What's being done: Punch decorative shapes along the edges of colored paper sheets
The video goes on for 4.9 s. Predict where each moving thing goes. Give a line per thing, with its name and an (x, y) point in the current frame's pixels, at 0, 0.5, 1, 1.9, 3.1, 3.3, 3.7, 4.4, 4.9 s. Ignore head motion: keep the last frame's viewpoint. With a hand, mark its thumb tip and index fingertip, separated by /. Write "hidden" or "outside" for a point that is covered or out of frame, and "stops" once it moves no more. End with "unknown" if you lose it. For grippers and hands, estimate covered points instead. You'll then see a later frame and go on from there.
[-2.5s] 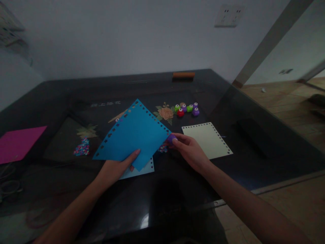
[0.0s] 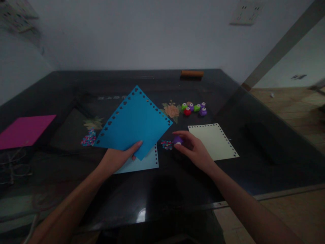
bright blue paper sheet: (135, 125) (140, 125) (143, 125) (144, 127) (158, 128) (170, 131) (197, 126) (206, 129) (218, 135)
purple craft punch: (178, 142) (184, 137) (191, 131) (181, 112) (185, 113) stops
left hand: (141, 143)/(131, 154) (143, 147)/(135, 152) (145, 146)/(135, 148) (145, 144)/(138, 149) (153, 141)/(143, 153) (162, 142)/(152, 152) (187, 135)/(178, 142) (184, 137)/(183, 147) (192, 150)/(198, 148)
right hand: (175, 146)/(173, 136) (179, 143)/(181, 131) (186, 136)/(188, 126) (180, 114)/(180, 112) (202, 131)/(197, 132) (207, 129)/(196, 130) (215, 129)/(211, 127) (222, 126)/(221, 123) (232, 129)/(233, 125)

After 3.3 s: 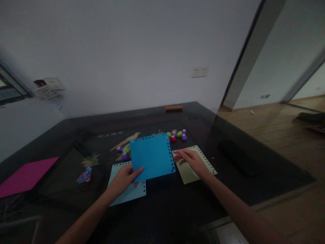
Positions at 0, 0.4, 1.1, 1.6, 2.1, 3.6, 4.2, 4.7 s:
bright blue paper sheet: (152, 157) (172, 150) (179, 152) (197, 155) (194, 161) stops
left hand: (145, 168)/(138, 179) (164, 159)/(160, 167) (163, 161)/(165, 170) (175, 172)/(180, 170) (179, 177)/(182, 165) unknown
right hand: (179, 152)/(174, 154) (185, 151)/(185, 149) (191, 147)/(192, 146) (205, 149)/(207, 145) (202, 154)/(203, 149) stops

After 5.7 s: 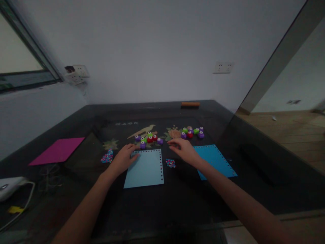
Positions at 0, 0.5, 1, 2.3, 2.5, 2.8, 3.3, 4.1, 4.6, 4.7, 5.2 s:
pale blue paper sheet: (145, 167) (145, 167) (145, 167) (145, 165) (143, 163) (146, 156) (165, 157) (164, 153) (165, 154) (165, 154) (170, 148)
left hand: (138, 154)/(141, 148) (142, 162)/(142, 150) (142, 162)/(142, 150) (137, 151)/(137, 147) (137, 148)/(135, 142) (138, 147)/(138, 143) (157, 162)/(153, 170) (155, 161)/(151, 170) (156, 161)/(152, 171) (157, 161)/(153, 171) (149, 153)/(150, 160)
right hand: (171, 147)/(168, 143) (157, 158)/(156, 148) (157, 158)/(156, 149) (156, 153)/(160, 154) (156, 152)/(161, 153) (159, 147)/(164, 148) (179, 153)/(180, 155) (181, 149)/(183, 159) (177, 161)/(178, 163) (177, 161)/(178, 162) (181, 156)/(181, 157)

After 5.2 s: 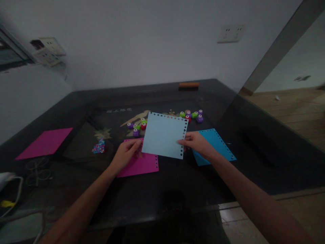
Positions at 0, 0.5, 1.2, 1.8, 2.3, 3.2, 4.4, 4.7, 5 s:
pale blue paper sheet: (165, 136) (170, 128) (168, 130) (170, 126) (177, 116) (175, 115) (168, 120) (171, 121) (172, 120)
purple craft punch: (130, 126) (130, 126) (129, 126) (124, 124) (146, 128) (171, 153) (170, 151) stops
left hand: (141, 142)/(143, 149) (127, 126)/(127, 125) (132, 126)/(129, 124) (127, 125)/(125, 119) (148, 128)/(146, 122) (174, 157)/(173, 149) (172, 152)/(172, 154) (171, 150)/(170, 151) (171, 150)/(170, 150)
right hand: (176, 143)/(177, 144) (181, 136)/(181, 138) (178, 138)/(179, 139) (180, 135)/(180, 136) (185, 130)/(187, 132) (183, 133)/(185, 136) (177, 138)/(180, 140) (175, 141)/(177, 143) (173, 143)/(176, 144)

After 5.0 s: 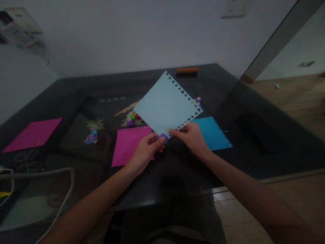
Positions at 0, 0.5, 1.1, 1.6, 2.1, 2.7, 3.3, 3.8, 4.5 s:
pale blue paper sheet: (167, 107) (166, 106) (167, 106) (167, 106) (169, 118) (169, 117) (171, 119) (174, 118) (177, 115)
right hand: (168, 132)/(172, 132) (168, 131)/(171, 133) (168, 132)/(171, 134) (167, 132)/(171, 135) (167, 132)/(170, 135) (167, 133)/(170, 136) (167, 131)/(171, 134) (170, 128)/(173, 131) (173, 125)/(176, 127)

